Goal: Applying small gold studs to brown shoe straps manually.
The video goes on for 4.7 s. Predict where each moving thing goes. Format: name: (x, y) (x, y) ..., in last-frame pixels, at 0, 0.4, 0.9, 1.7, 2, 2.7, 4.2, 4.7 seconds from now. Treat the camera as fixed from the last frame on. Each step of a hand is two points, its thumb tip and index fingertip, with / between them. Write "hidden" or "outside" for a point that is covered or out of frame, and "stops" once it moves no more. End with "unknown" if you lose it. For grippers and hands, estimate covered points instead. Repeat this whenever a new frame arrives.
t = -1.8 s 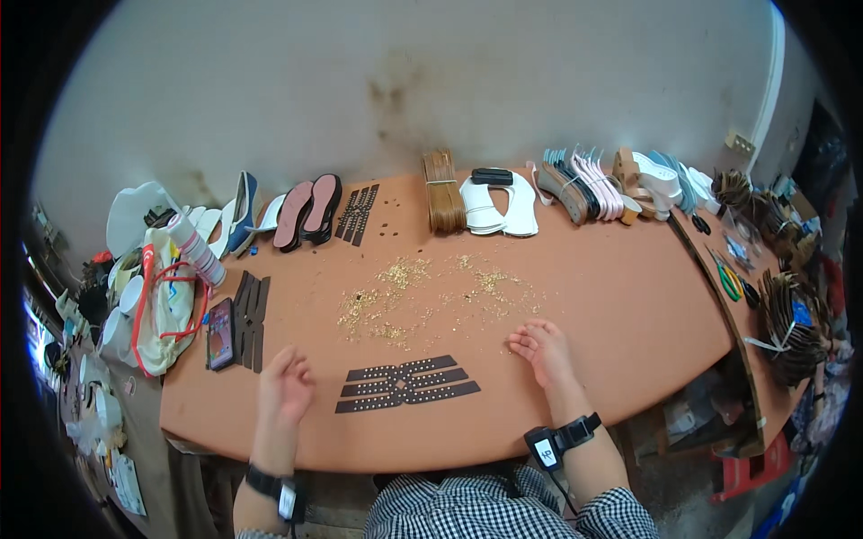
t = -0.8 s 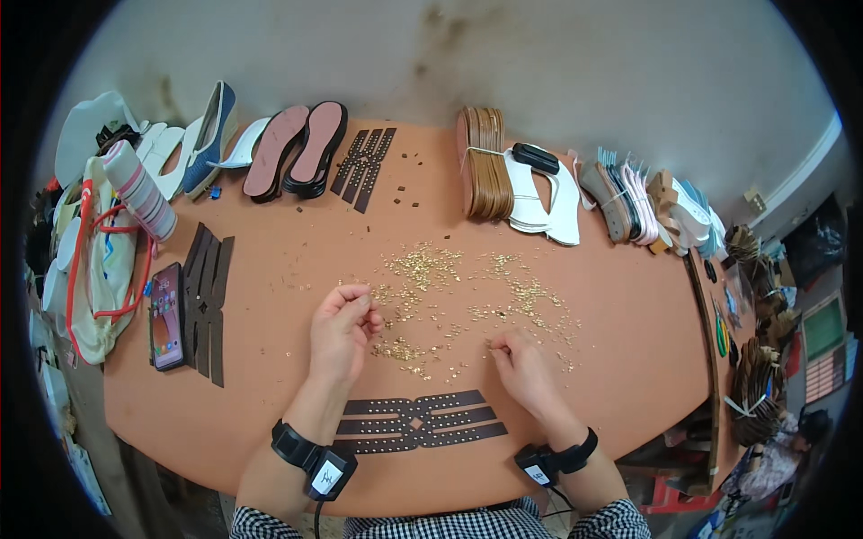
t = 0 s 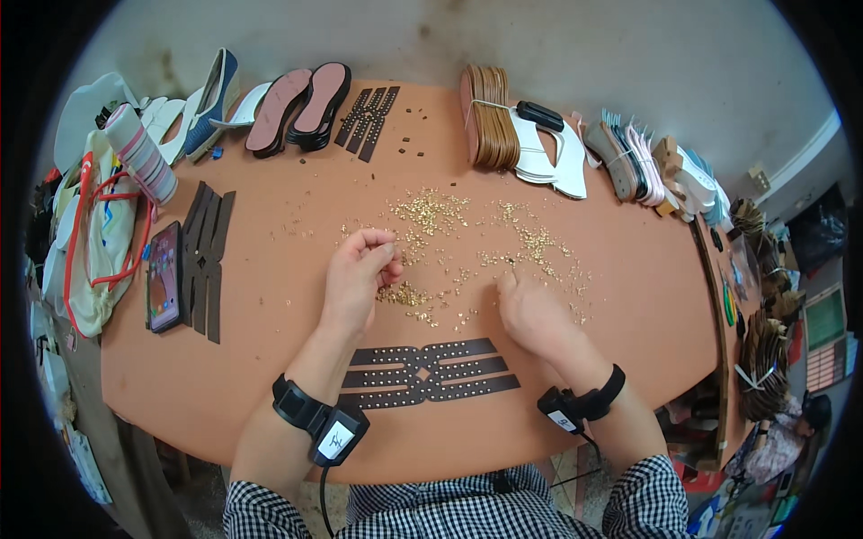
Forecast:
brown shoe strap with gold studs: (423, 373) (423, 373) (423, 373) (423, 373) (423, 373) (423, 373) (439, 368) (453, 364)
left hand: (388, 245)/(390, 240) (398, 251)/(398, 242) (400, 348)/(405, 336) (403, 363)/(404, 336) (382, 341)/(390, 317) (388, 330)/(396, 311) (411, 359)/(410, 336) (433, 353)/(424, 338)
right hand: (510, 297)/(513, 293) (535, 316)/(541, 313) (544, 315)/(545, 310) (541, 309)/(542, 304) (528, 293)/(528, 288) (514, 273)/(515, 270) (503, 395)/(508, 389) (489, 416)/(492, 410)

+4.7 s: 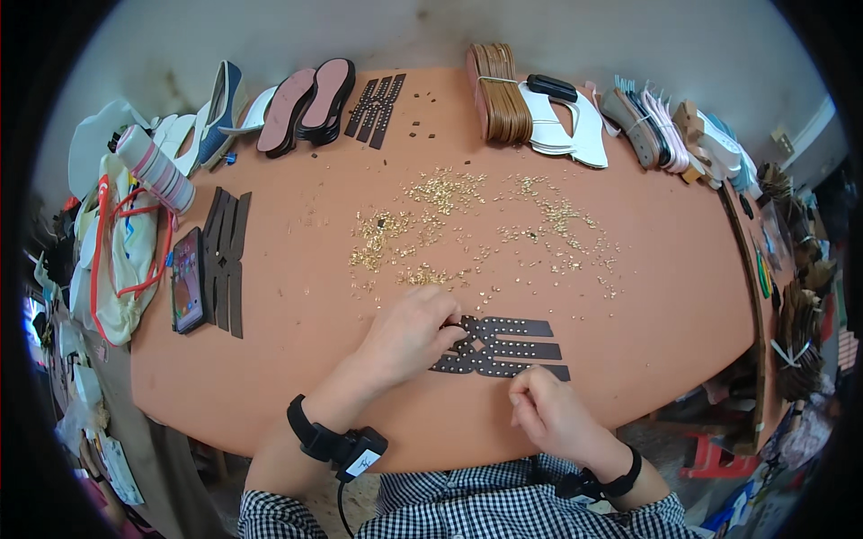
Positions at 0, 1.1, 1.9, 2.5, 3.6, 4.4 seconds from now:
left hand: (457, 335)/(447, 320) (431, 341)/(433, 325) (430, 340)/(435, 323) (431, 342)/(435, 322) (431, 341)/(432, 325) (449, 337)/(436, 318)
right hand: (517, 400)/(521, 393) (506, 371)/(510, 364) (505, 365)/(510, 358) (501, 361)/(505, 353) (498, 359)/(505, 354) (552, 323)/(561, 308)

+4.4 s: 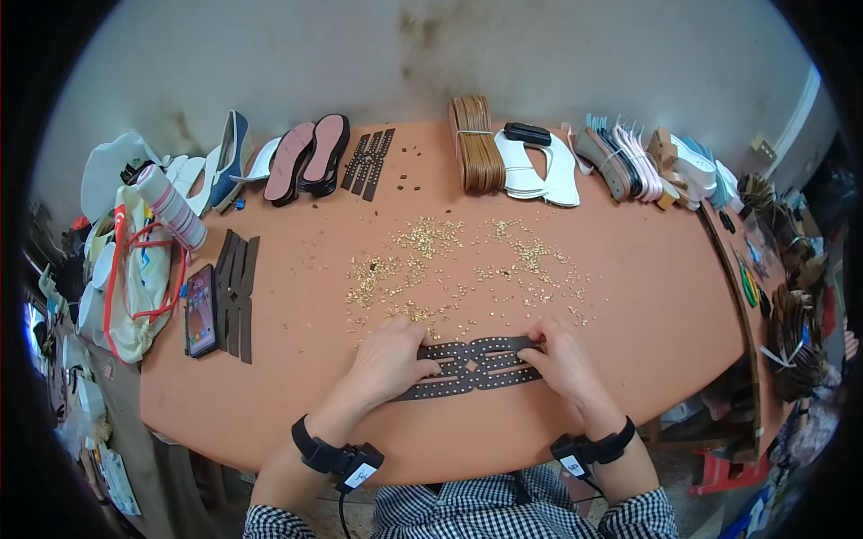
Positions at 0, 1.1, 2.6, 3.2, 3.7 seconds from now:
brown shoe strap with gold studs: (472, 365) (456, 365) (475, 363) (468, 364) (434, 321)
left hand: (433, 364)/(422, 348) (452, 364)/(451, 317) (432, 355)/(426, 346) (449, 368)/(445, 348) (419, 327)/(413, 320)
right hand: (529, 351)/(537, 336) (450, 369)/(446, 336) (534, 348)/(542, 344) (526, 334)/(533, 335) (500, 282)/(477, 287)

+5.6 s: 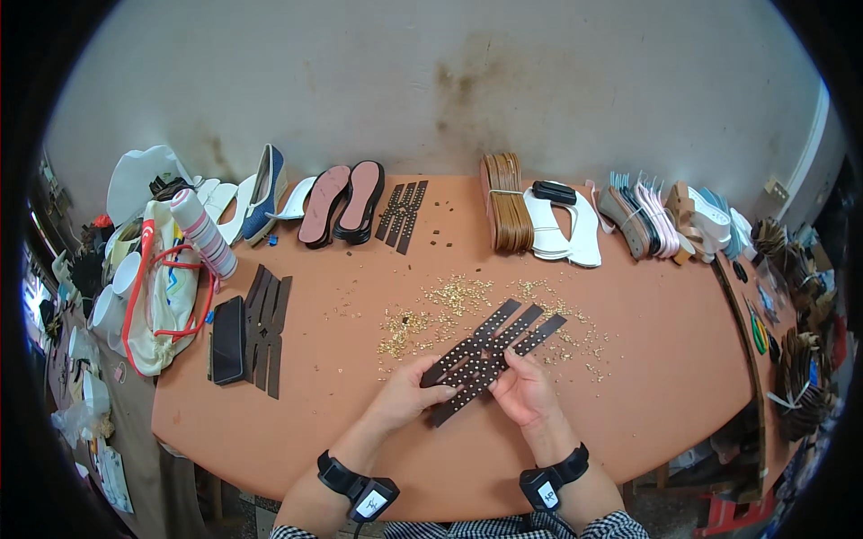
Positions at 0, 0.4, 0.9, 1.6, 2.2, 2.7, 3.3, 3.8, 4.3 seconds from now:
brown shoe strap with gold studs: (485, 356) (483, 355) (466, 350) (397, 200) (401, 213) stops
left hand: (454, 391)/(455, 369) (456, 392)/(458, 364) (439, 383)/(440, 348) (393, 229)/(382, 207) (334, 317)/(325, 300) (325, 361)/(315, 349) (337, 365)/(328, 355) (352, 364)/(347, 355) (370, 373)/(366, 365)
right hand: (507, 351)/(499, 333) (496, 365)/(491, 337) (493, 359)/(483, 346) (699, 475)/(688, 468) unknown

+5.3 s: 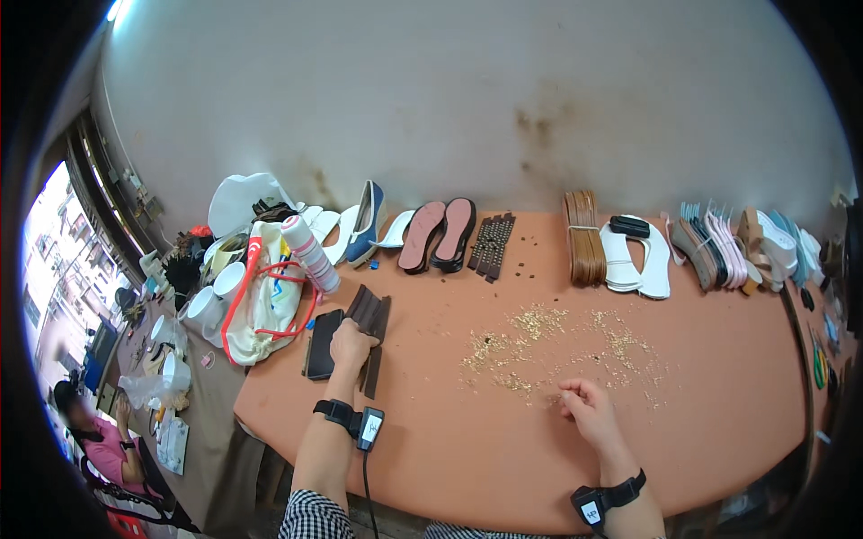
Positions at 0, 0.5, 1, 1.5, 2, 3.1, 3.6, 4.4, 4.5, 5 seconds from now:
plain brown shoe strap: (372, 338) (519, 388) (578, 398) (565, 402) (565, 402) (567, 397) stops
left hand: (373, 342)/(356, 333) (513, 378)/(510, 367) (447, 377)/(446, 375) (462, 389)/(458, 386) (451, 385)/(444, 383) (530, 389)/(529, 385) (542, 400)/(540, 396) stops
right hand: (564, 393)/(561, 388) (555, 399)/(534, 393) (575, 384)/(570, 373) (570, 399)/(564, 379) (567, 396)/(560, 384) (564, 395)/(560, 384) (555, 399)/(551, 386) (552, 405)/(547, 390) stops

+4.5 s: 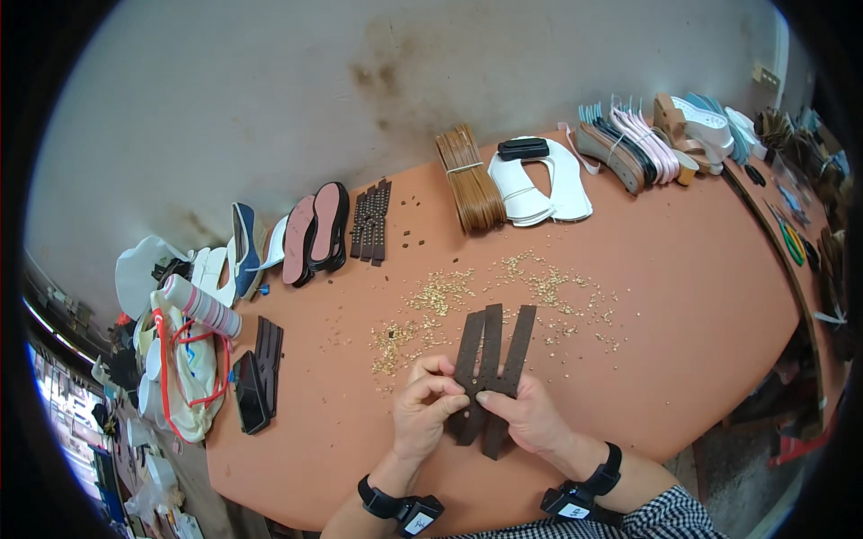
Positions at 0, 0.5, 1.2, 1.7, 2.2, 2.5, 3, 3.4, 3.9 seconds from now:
left hand: (467, 396)/(460, 392) (468, 393)/(465, 386) (467, 386)/(464, 383) (465, 388)/(462, 385) (461, 389)/(457, 384) (461, 389)/(454, 383) (463, 389)/(443, 355) (465, 387)/(450, 353) (469, 385)/(453, 363)

